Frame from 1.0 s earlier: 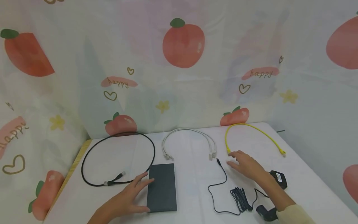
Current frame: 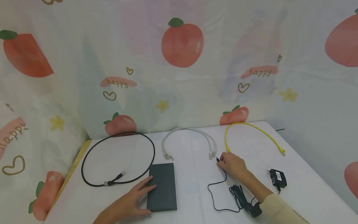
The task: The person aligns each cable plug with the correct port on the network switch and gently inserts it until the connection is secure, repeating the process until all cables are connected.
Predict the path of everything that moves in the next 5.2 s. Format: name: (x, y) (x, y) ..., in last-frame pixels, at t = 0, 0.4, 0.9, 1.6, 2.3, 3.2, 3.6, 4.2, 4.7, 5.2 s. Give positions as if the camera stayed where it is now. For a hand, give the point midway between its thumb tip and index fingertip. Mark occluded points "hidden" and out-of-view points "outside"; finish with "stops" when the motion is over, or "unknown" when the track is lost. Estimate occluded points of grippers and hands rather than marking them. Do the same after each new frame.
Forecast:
black power adapter with cord: (237, 196) (237, 196) (237, 195) (235, 196) (214, 207) (211, 205) stops
right hand: (226, 163) (224, 161) (213, 160) (203, 159) (190, 165) (184, 166) stops

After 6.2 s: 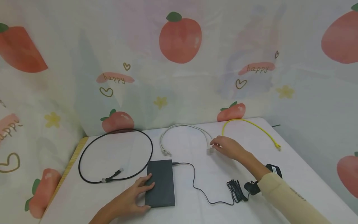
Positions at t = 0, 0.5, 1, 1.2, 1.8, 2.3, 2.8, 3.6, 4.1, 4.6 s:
yellow ethernet cable: (248, 122) (248, 122) (248, 121) (248, 122) (252, 124) (261, 130) (263, 132) (256, 134) (251, 139) (246, 146)
right hand: (219, 147) (228, 144) (231, 147) (231, 148) (230, 138) (242, 116) (234, 123) (223, 150) (216, 163) (209, 173)

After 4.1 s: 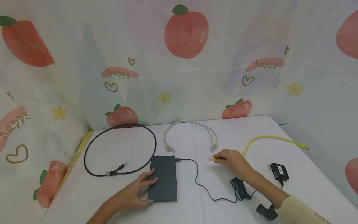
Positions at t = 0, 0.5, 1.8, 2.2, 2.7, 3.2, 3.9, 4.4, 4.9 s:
yellow ethernet cable: (257, 138) (252, 145) (242, 161) stops
right hand: (220, 161) (213, 171) (190, 190) stops

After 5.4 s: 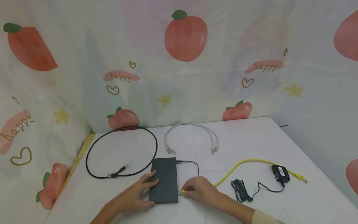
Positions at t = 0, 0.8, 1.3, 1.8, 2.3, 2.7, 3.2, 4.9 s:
yellow ethernet cable: (242, 162) (235, 159) (228, 161) stops
gray ethernet cable: (191, 124) (191, 124) (191, 124) (191, 124) (191, 124) (190, 124) (185, 125) (269, 132)
right hand: (189, 192) (186, 193) (189, 187) (214, 156) (217, 151) (215, 149) (217, 138) (287, 83)

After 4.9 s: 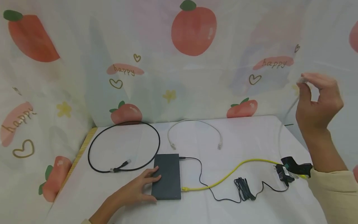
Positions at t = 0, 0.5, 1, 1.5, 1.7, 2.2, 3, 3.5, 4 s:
gray ethernet cable: (280, 132) (260, 142) (258, 178) (246, 176) (241, 175) (237, 177) stops
right hand: (301, 81) (229, 148) (209, 168) (200, 178) (196, 180) (193, 184) stops

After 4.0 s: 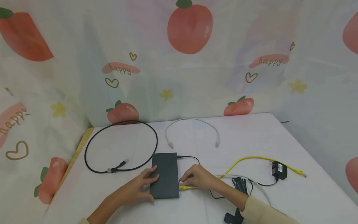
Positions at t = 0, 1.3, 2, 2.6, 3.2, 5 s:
right hand: (189, 183) (197, 171) (222, 143) (208, 141) (222, 144) unknown

